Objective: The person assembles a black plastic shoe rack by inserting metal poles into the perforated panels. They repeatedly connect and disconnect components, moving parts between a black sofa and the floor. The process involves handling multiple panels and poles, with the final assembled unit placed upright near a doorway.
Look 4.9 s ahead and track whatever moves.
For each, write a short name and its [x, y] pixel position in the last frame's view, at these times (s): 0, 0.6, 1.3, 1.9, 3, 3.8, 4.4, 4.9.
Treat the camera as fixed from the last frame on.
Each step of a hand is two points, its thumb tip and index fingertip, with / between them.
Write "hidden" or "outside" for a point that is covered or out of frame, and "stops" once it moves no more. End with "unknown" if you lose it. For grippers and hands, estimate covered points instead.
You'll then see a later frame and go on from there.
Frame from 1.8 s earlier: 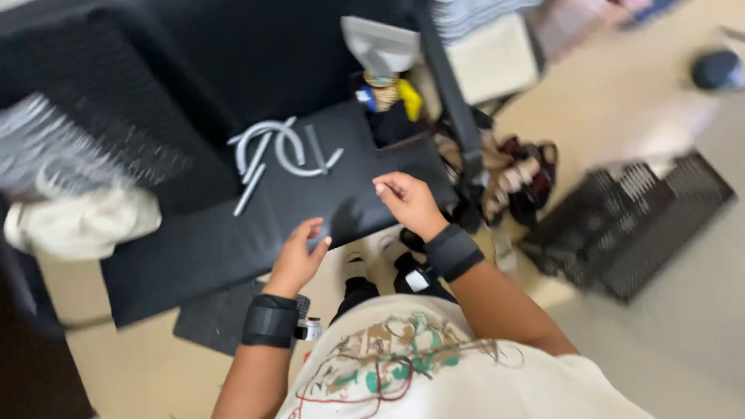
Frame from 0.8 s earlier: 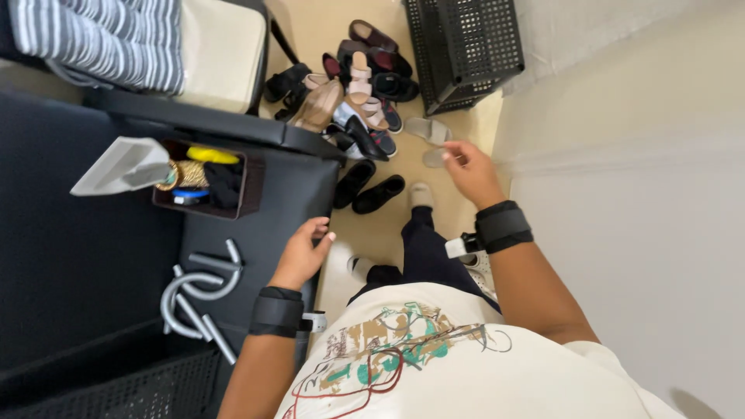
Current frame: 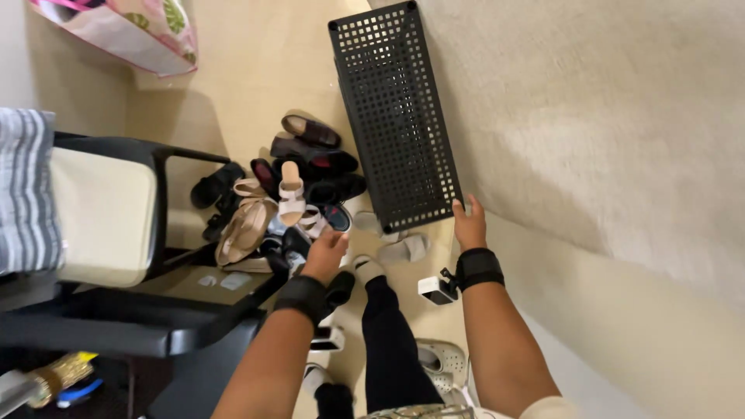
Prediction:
black perforated shelf panel: [393, 116] [386, 108] [360, 99] [192, 131] outside outside outside outside
left hand: [347, 237]/[345, 237] [380, 223]/[370, 204] [367, 223]/[353, 206] [262, 287]/[232, 255] outside outside outside outside
right hand: [455, 201]/[470, 194] [441, 189]/[437, 197] [428, 189]/[433, 191] [343, 217]/[350, 212] outside outside outside outside

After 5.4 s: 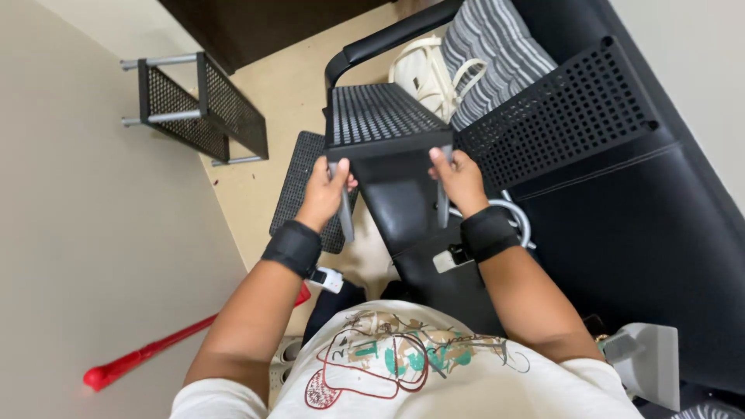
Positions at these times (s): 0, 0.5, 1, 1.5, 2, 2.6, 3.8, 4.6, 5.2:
black perforated shelf panel: [382, 119] [366, 104] [369, 90] [375, 89] [369, 94] [359, 103] [339, 101] [407, 132] [436, 139]
straight gray metal pole: [443, 192] [428, 175] [435, 132] [442, 123] [435, 125] [425, 141] [469, 184] hidden hidden
straight gray metal pole: [343, 206] [324, 185] [332, 170] [344, 176] [354, 174] [353, 162] [343, 150] [387, 155] [458, 183]
straight gray metal pole: hidden [387, 132] [387, 116] [390, 115] [393, 117] [391, 123] [383, 111] [404, 229] [408, 224]
left hand: [347, 163]/[346, 167] [325, 133]/[324, 146] [329, 113]/[330, 128] [337, 116]/[344, 142] [373, 123]/[336, 95] [365, 111]/[349, 105] [351, 112]/[324, 96] [404, 119]/[382, 110] [450, 149]/[421, 123]
right hand: [434, 152]/[435, 161] [428, 117]/[419, 141] [429, 134]/[437, 124] [445, 117]/[431, 124] [435, 122]/[428, 130] [434, 128]/[415, 142] [472, 203]/[482, 190] [398, 207]/[399, 185] [455, 199]/[459, 187]

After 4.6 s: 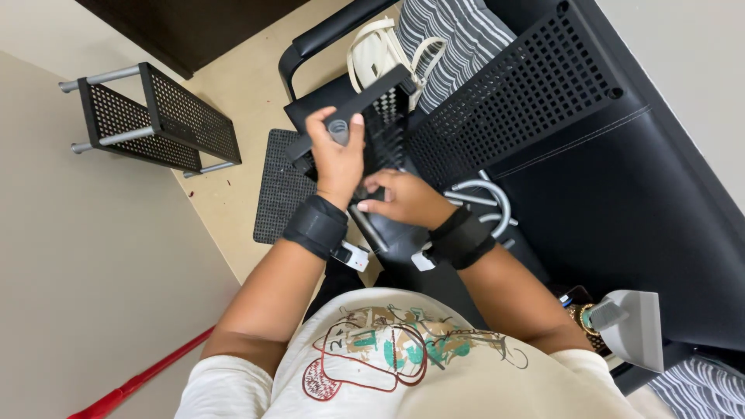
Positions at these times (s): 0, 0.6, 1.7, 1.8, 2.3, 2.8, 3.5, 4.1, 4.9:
black perforated shelf panel: [363, 130] [395, 134] [375, 134] [376, 127] [365, 128] [333, 118] [354, 126] [388, 107] [403, 104]
straight gray metal pole: [346, 157] [427, 172] hidden hidden hidden hidden hidden hidden hidden
straight gray metal pole: [372, 230] [378, 224] [399, 203] [406, 206] [390, 254] [397, 213] [464, 214] [431, 154] [404, 167]
straight gray metal pole: hidden hidden hidden hidden hidden hidden [438, 178] [498, 112] [484, 91]
left hand: [357, 117]/[333, 110] [409, 142]/[377, 118] [368, 145]/[353, 110] [367, 149]/[343, 94] [409, 200]/[394, 164] [358, 147]/[348, 144] [324, 131]/[312, 131] [388, 155]/[374, 118] [386, 139]/[375, 124]
right hand: [363, 210]/[363, 185] [426, 189]/[429, 176] [416, 165]/[421, 156] [420, 155]/[425, 148] [383, 146]/[399, 150] [404, 151]/[409, 135] [471, 170]/[470, 167] [414, 148]/[428, 139] [385, 163]/[390, 137]

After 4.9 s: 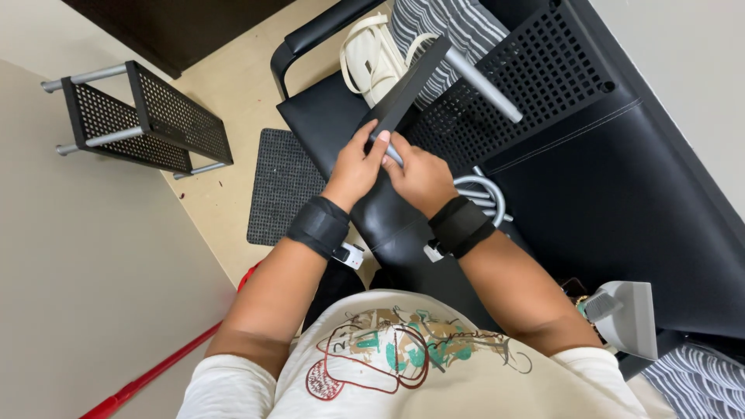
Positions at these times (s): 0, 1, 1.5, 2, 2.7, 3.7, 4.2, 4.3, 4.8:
black perforated shelf panel: [402, 99] [386, 84] [372, 84] [348, 81] [318, 87] [365, 117] [373, 124] [370, 126] [360, 127]
straight gray metal pole: [404, 163] [387, 152] [373, 150] [353, 145] [331, 169] hidden hidden hidden hidden
straight gray metal pole: [483, 85] [468, 73] [457, 70] [430, 50] [401, 47] [455, 123] [441, 129] [439, 130] [422, 133]
left hand: [385, 134]/[374, 120] [364, 116]/[354, 103] [348, 114]/[345, 105] [322, 102]/[324, 94] [280, 89]/[286, 90] [327, 130]/[329, 121] [331, 129]/[327, 113] [329, 126]/[322, 111] [314, 121]/[306, 103]
right hand: [384, 158]/[390, 133] [384, 163]/[393, 145] [373, 158]/[376, 155] [350, 157]/[364, 143] [333, 169]/[340, 181] [502, 145]/[501, 138] [438, 140]/[447, 121] [437, 138]/[443, 121] [425, 136]/[416, 127]

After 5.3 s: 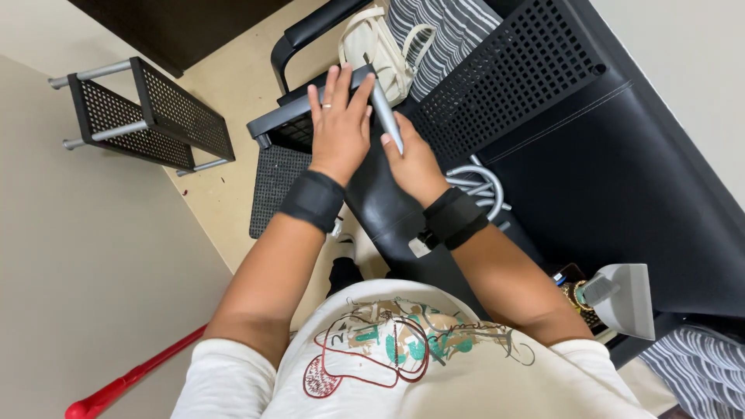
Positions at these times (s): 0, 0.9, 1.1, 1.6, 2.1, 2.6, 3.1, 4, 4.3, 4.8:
black perforated shelf panel: [305, 119] [298, 116] [299, 120] [298, 115] [280, 111] [312, 125] [368, 144] [385, 144] [379, 142] [381, 151]
straight gray metal pole: [388, 120] [378, 118] [379, 120] [382, 114] [385, 148] [462, 198] [472, 189] hidden hidden hidden
left hand: [368, 111]/[369, 80] [349, 122]/[367, 67] [351, 121]/[371, 69] [352, 115]/[368, 60] [330, 110]/[338, 43] [373, 102]/[369, 82] [415, 119]/[416, 99] [418, 152]/[410, 131] [400, 171]/[380, 120] [351, 159]/[373, 141]
right hand: [386, 135]/[394, 111] [379, 128]/[371, 122] [374, 131]/[382, 112] [379, 116]/[383, 91] [388, 162]/[392, 149] [470, 211]/[474, 199] [474, 195]/[484, 178] [411, 206]/[410, 169] [407, 185]/[398, 143] [406, 155]/[413, 125]

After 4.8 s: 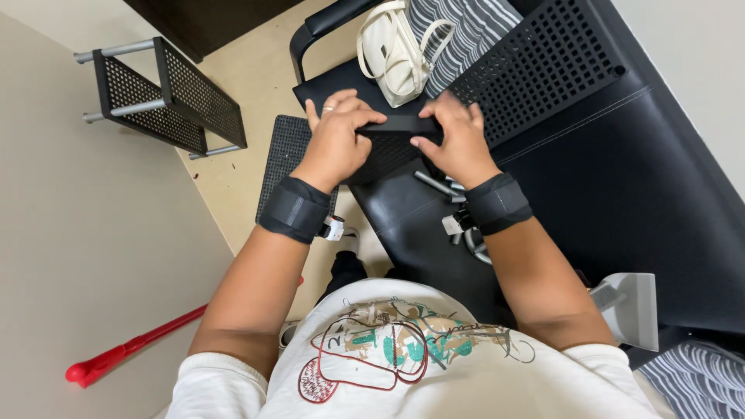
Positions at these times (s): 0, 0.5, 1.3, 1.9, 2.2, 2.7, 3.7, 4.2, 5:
black perforated shelf panel: [390, 140] [426, 116] [482, 106] [504, 92] [486, 107] stops
two-tier black rack section with gray poles: [165, 98] [165, 98] [165, 98] [165, 98] [165, 98] [165, 98] [165, 98] [153, 104] [157, 77]
left hand: [360, 141]/[382, 124] [389, 113]/[393, 98] [438, 151]/[439, 136] [428, 152]/[428, 138] [402, 149]/[399, 135] [290, 146]/[284, 137] [199, 135]/[184, 125] [192, 132]/[184, 130] [96, 58]/[81, 77]
right hand: [414, 142]/[423, 112] [467, 120]/[476, 94] [538, 100]/[555, 74] [520, 106]/[529, 81] [472, 134]/[470, 128] [364, 134]/[366, 130] [244, 134]/[249, 134] [228, 120]/[230, 109] [305, 120]/[313, 103]

